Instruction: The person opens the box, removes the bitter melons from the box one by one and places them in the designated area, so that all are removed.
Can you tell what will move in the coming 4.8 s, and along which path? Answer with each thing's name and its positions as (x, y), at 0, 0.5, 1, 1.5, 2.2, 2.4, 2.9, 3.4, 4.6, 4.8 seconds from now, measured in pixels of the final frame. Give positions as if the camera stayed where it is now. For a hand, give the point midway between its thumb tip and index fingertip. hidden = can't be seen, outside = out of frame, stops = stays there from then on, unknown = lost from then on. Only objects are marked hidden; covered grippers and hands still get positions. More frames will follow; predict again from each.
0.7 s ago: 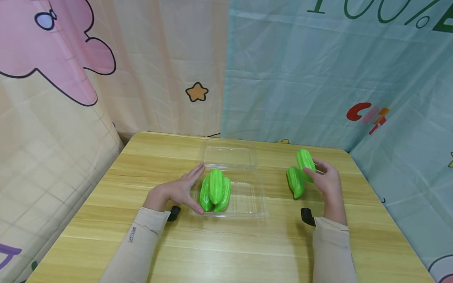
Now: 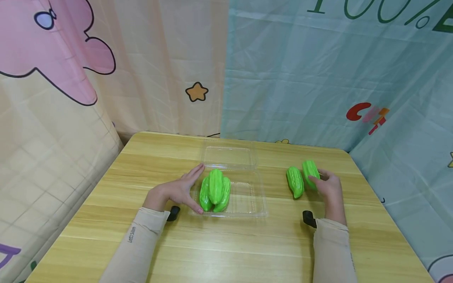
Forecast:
right hand: (314, 173) (313, 177) (313, 177) (320, 166) (309, 153) (300, 153) (274, 159) (255, 168) (229, 185) (227, 186)

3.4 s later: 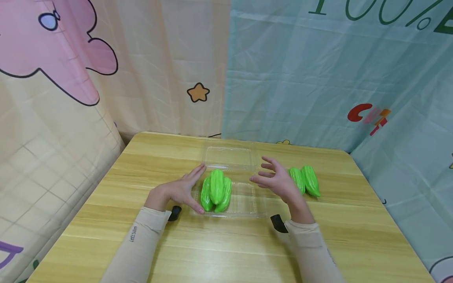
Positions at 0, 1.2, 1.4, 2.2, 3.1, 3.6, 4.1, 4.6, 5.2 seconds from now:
green bitter melon: (226, 196) (226, 196) (226, 196) (232, 192) (244, 180) (255, 170) (279, 160) (304, 158) (326, 171)
right hand: (256, 168) (230, 185) (228, 186) (227, 191) (243, 179) (256, 171) (281, 162) (306, 161) (329, 170)

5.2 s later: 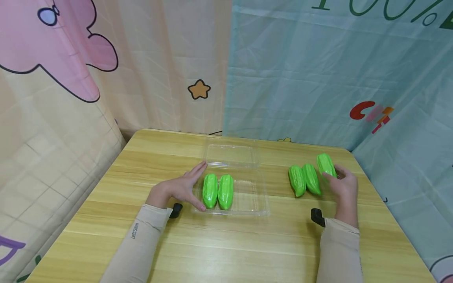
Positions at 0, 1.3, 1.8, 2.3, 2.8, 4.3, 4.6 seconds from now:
green bitter melon: (327, 169) (317, 181) stops
right hand: (330, 168) (326, 178) (328, 167) (311, 151) (293, 151) (228, 181) (225, 186)

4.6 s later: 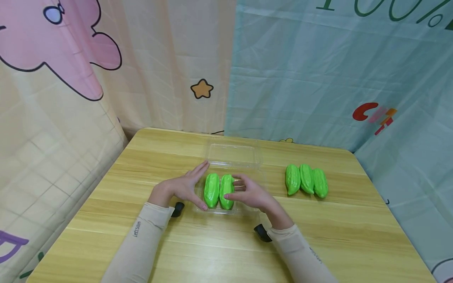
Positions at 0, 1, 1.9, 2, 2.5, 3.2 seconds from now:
green bitter melon: (226, 191) (231, 188) (249, 170) (254, 167) (271, 160) (315, 159)
right hand: (227, 185) (228, 189) (248, 170) (252, 168) (272, 161) (317, 159)

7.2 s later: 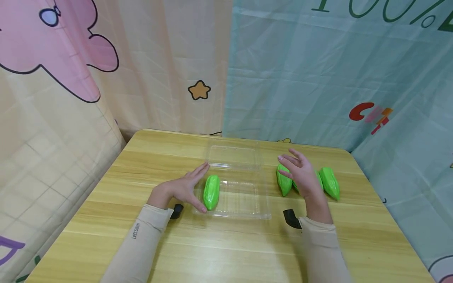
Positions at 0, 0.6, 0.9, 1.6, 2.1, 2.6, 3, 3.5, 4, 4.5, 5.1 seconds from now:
green bitter melon: (212, 193) (212, 193) (212, 193) (213, 193) (215, 193) (216, 191) (224, 181) (259, 159) (291, 151) (324, 158) (345, 174)
right hand: (284, 153) (236, 174) (222, 183) (214, 190) (215, 191) (215, 189) (224, 179) (261, 159) (295, 153) (328, 159) (351, 175)

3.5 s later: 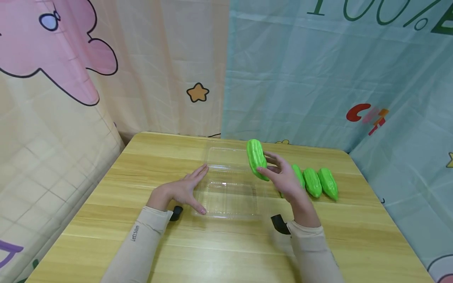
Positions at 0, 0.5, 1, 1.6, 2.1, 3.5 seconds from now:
green bitter melon: (258, 160) (289, 151) (321, 158) (343, 174) (346, 181) (341, 180)
right hand: (260, 160) (293, 153) (325, 159) (349, 175) (352, 183) unknown

